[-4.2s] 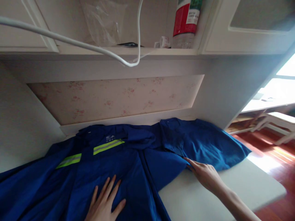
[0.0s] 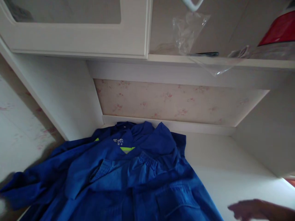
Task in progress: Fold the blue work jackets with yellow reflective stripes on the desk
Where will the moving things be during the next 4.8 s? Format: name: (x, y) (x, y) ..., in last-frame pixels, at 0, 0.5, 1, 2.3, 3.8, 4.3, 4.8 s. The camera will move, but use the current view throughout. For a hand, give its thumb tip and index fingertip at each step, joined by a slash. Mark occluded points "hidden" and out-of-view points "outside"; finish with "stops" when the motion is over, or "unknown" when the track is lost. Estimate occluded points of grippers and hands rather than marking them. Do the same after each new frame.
blue jacket with continuous reflective chest stripe: (136, 178) (135, 173) (132, 168) (132, 167) (135, 175) stops

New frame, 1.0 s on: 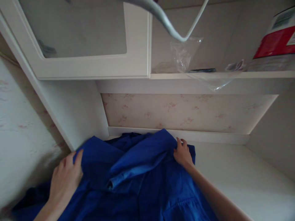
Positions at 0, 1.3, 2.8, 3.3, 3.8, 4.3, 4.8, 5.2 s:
blue jacket with continuous reflective chest stripe: (138, 184) (139, 182) (143, 194) stops
left hand: (80, 164)/(83, 153) (110, 157)/(110, 155) (99, 213)/(100, 197) (99, 189)/(99, 178) (116, 192)/(115, 184) (147, 171)/(148, 173) (150, 173)/(149, 174) (149, 173)/(149, 174)
right hand: (174, 148)/(175, 137) (162, 131)/(160, 129) unknown

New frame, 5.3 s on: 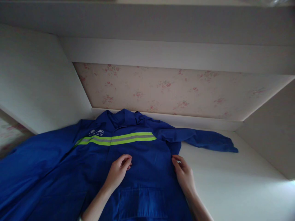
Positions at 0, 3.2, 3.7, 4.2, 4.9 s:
blue jacket with continuous reflective chest stripe: (122, 175) hidden (172, 206) (167, 186) (165, 177)

